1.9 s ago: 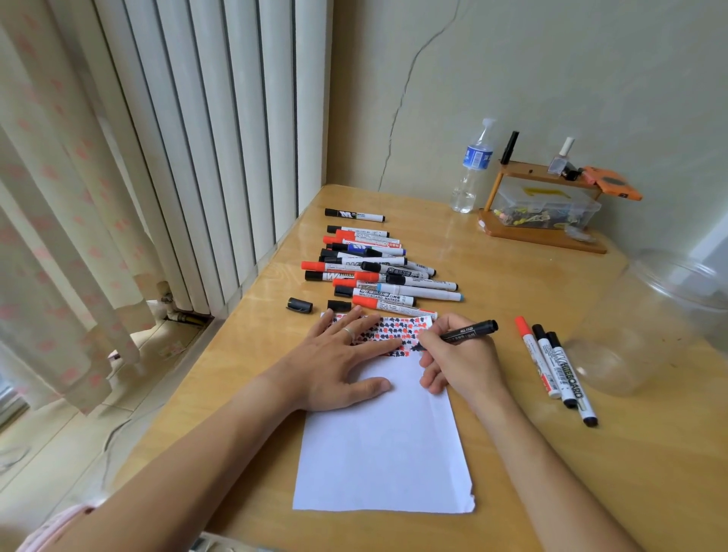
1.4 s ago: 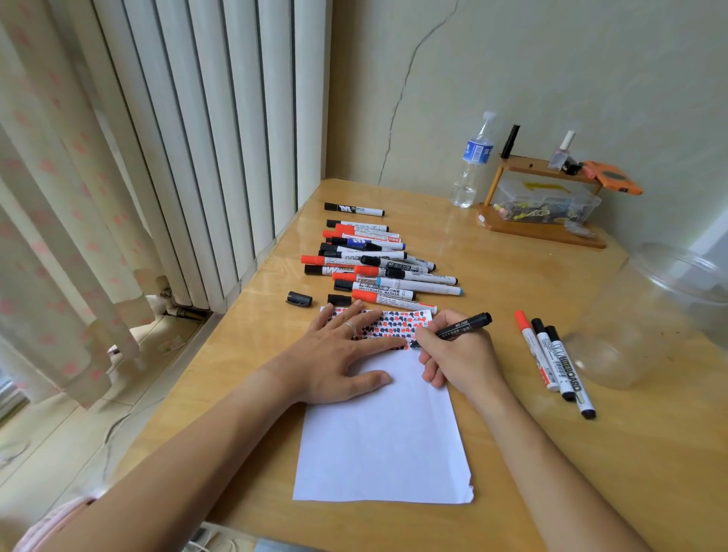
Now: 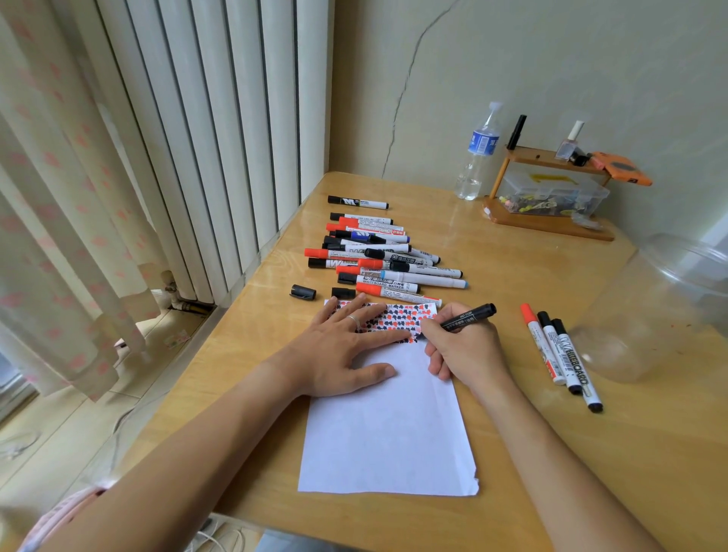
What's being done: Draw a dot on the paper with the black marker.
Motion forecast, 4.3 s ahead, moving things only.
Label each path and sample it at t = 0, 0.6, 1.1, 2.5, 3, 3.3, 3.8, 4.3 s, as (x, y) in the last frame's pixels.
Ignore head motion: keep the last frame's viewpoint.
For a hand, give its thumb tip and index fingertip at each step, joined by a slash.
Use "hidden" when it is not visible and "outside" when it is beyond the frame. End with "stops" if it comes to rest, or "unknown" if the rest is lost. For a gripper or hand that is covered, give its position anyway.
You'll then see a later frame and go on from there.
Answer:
all-black marker: (458, 322) (460, 319) (442, 318) (405, 332) (405, 335) (402, 333) (389, 317) (394, 319)
black marker cap: (344, 294) (344, 294) (354, 299) (371, 327) (374, 329) (373, 326) (353, 307) (356, 309)
left hand: (391, 365)/(407, 326) (332, 304)/(348, 272) (347, 304)/(354, 292) (367, 328)/(374, 321) (366, 331)/(377, 322) (364, 327)/(377, 320) (339, 307)/(352, 302) (350, 314)/(362, 304)
right hand: (426, 324)/(433, 329) (426, 323)/(431, 331) (410, 310)/(410, 306) (398, 341)/(403, 328) (392, 334)/(400, 340) (390, 335)/(396, 338) (418, 333)/(405, 311) (411, 332)/(409, 323)

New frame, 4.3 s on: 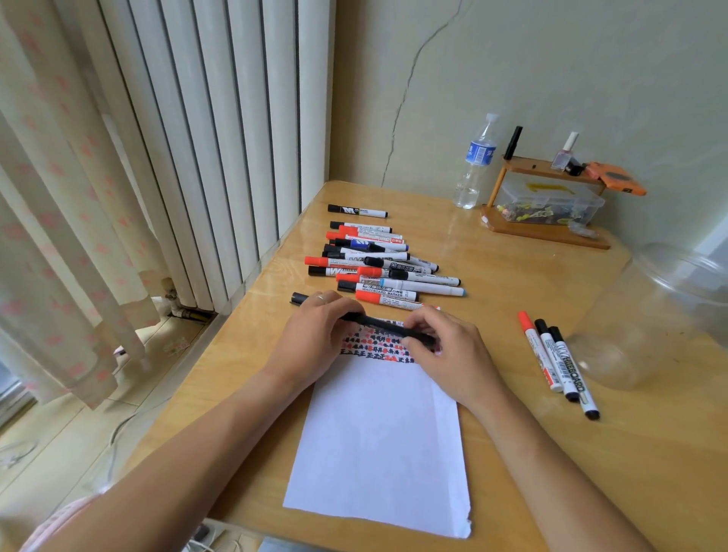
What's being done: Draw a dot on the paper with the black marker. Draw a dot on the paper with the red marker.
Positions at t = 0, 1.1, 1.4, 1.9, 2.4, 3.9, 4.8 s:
all-black marker: (392, 327) (491, 314) (506, 344) stops
red marker with white barrel: (395, 303) (395, 303) (395, 303) (385, 318) (381, 336) (419, 319) (463, 324)
black marker cap: (355, 316) (484, 307) stops
red marker cap: (367, 296) (367, 296) (367, 296) (354, 312) hidden (363, 299) (363, 299)
white paper with dots: (382, 426) (382, 426) (382, 426) (370, 442) (366, 445) (368, 446) (389, 400)
left hand: (349, 321)/(361, 311) (370, 334)/(379, 328) (370, 335)/(379, 330) (360, 312)/(356, 293) (373, 320)/(359, 336) (353, 382)/(369, 343) (379, 359)/(382, 313)
right hand: (409, 339)/(407, 331) (485, 326)/(490, 313) (424, 314)/(418, 302) (411, 328)/(407, 317) (377, 336)/(390, 341) (421, 320)/(411, 295) (432, 319)/(430, 316)

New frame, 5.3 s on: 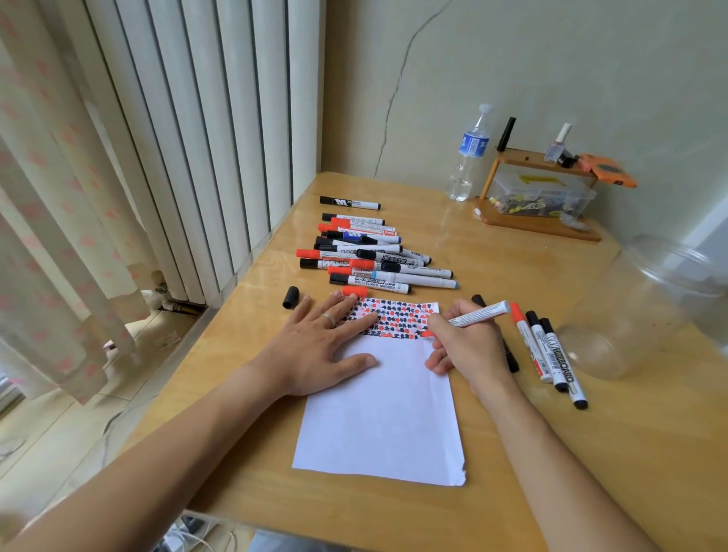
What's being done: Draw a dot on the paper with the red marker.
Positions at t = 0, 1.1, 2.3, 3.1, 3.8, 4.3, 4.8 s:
red marker with white barrel: (473, 316) (467, 317) (464, 316) (443, 320) (429, 332) (404, 326) (407, 336)
red marker cap: (355, 291) (355, 291) (355, 291) (360, 298) (379, 326) (370, 319) (376, 330)
left hand: (372, 354)/(378, 309) (372, 354)/(376, 308) (374, 353)/(377, 309) (354, 294)/(358, 290) (374, 325)/(380, 317) (370, 319)/(371, 312) (375, 330)/(376, 329)
right hand: (433, 319)/(441, 327) (428, 322)/(438, 328) (427, 323)/(434, 331) (409, 315)/(416, 311) (394, 326)/(397, 324) (411, 322)/(413, 323) (395, 344)/(403, 332)

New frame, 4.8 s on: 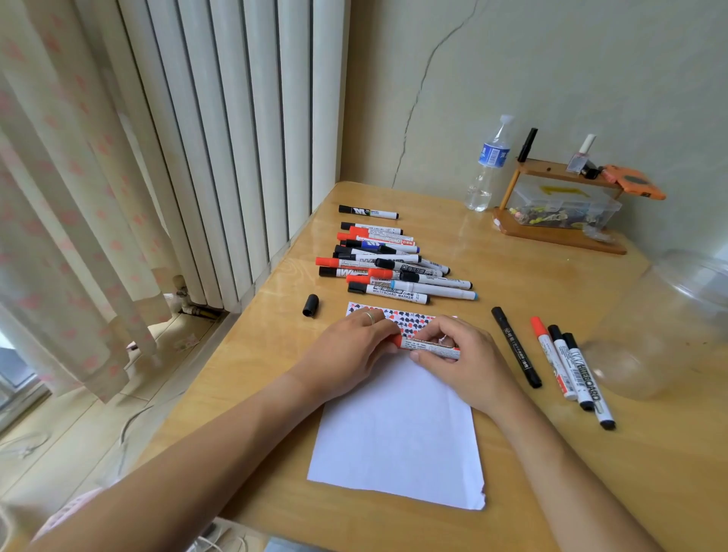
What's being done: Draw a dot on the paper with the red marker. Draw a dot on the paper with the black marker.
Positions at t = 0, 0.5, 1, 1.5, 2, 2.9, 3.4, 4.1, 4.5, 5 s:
red marker with white barrel: (427, 347) (424, 348) (420, 348) (434, 335) (497, 332) (491, 331) stops
white marker with black ends: (389, 293) (389, 293) (389, 293) (389, 293) (389, 293) (373, 288) (405, 279) (416, 350) (405, 351) (404, 352)
red marker cap: (395, 340) (393, 341) (393, 343) (400, 326) (475, 310) (469, 311) stops
black marker cap: (357, 287) (357, 287) (357, 287) (357, 287) (357, 287) (355, 286) (380, 262) (392, 345) stops
left hand: (394, 339)/(394, 339) (390, 340)/(393, 340) (389, 342)/(394, 345) (392, 336)/(391, 311) (379, 329)/(383, 321) (378, 326)/(382, 314) (384, 343)/(385, 313) (398, 349)/(399, 327) (394, 351)/(387, 345) (378, 346)/(383, 349)
right hand: (414, 355)/(422, 343) (409, 352)/(420, 343) (406, 353)/(417, 347) (433, 343)/(431, 337) (490, 330)/(503, 331) (383, 286)/(383, 282) (402, 283)/(411, 277) (408, 351)/(409, 342) (409, 351)/(410, 348) (397, 356)/(400, 346)

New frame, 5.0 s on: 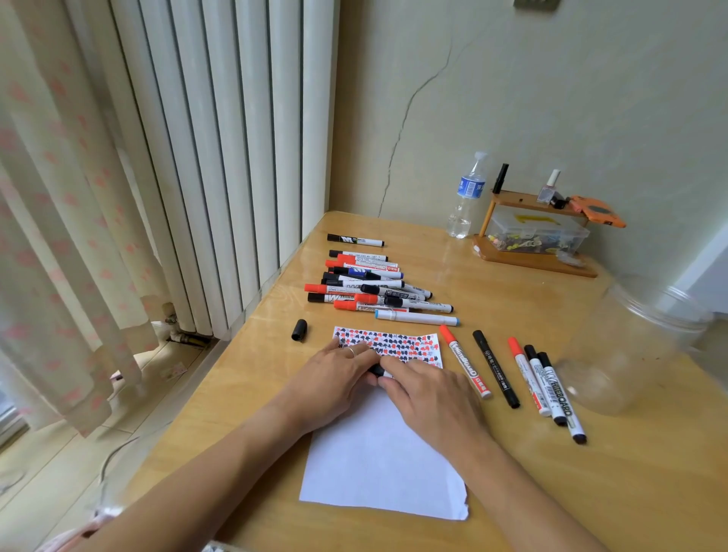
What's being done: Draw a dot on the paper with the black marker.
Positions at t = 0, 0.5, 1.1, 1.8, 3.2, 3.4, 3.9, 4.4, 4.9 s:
white marker with black ends: (387, 373) (409, 368) (415, 356) (457, 335) (474, 358) (468, 360) stops
black marker cap: (375, 370) (360, 341) (364, 326) (357, 322) stops
left hand: (363, 368)/(369, 371) (364, 344)/(359, 340) (371, 352)/(371, 343) (378, 399)/(386, 351) (378, 395)/(382, 346) (378, 396)/(384, 345) (378, 397)/(391, 352) (376, 399)/(388, 359) (376, 399)/(387, 357)
right hand: (380, 377)/(384, 368) (398, 368)/(410, 367) (420, 355)/(413, 354) (434, 347)/(431, 336) (432, 349)/(442, 354) (430, 353)/(440, 359) (431, 355)/(441, 362) stops

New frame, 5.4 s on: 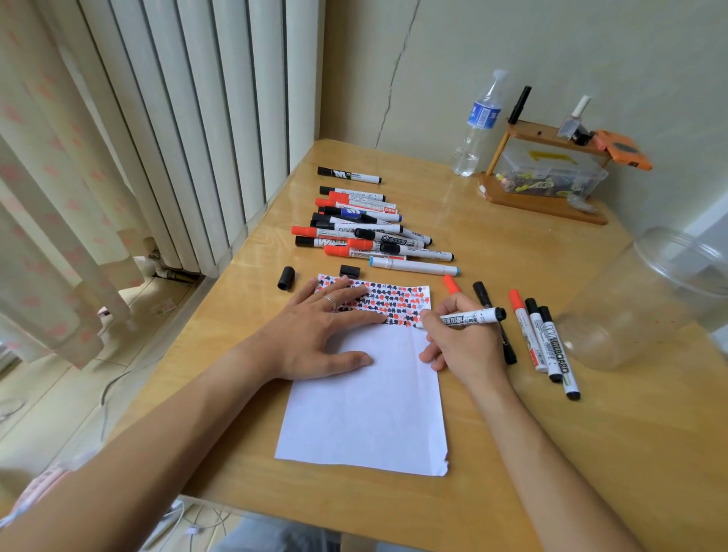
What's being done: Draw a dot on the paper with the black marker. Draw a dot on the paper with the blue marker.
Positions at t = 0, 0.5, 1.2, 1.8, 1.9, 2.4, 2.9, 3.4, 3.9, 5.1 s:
white marker with black ends: (465, 319) (465, 318) (464, 316) (445, 321) (444, 322) (418, 314) (406, 337) (404, 342) (414, 334) outside
black marker cap: (349, 271) (349, 271) (352, 272) (371, 298) (371, 300) (375, 308) (375, 324) (375, 329) (383, 322) outside
left hand: (368, 354)/(381, 310) (368, 354)/(383, 311) (341, 285)/(350, 262) (366, 301)/(369, 290) (364, 304)/(370, 293) (373, 313)/(378, 304) (378, 326)/(384, 319) (379, 336)/(386, 326) (388, 333)/(389, 304) outside
right hand: (426, 314)/(437, 322) (426, 315)/(438, 323) (424, 311)/(435, 322) (416, 308)/(415, 306) (415, 311)/(414, 309) (428, 298)/(419, 300) (397, 342)/(400, 333) (392, 342)/(402, 339) (403, 337)/(412, 334) outside

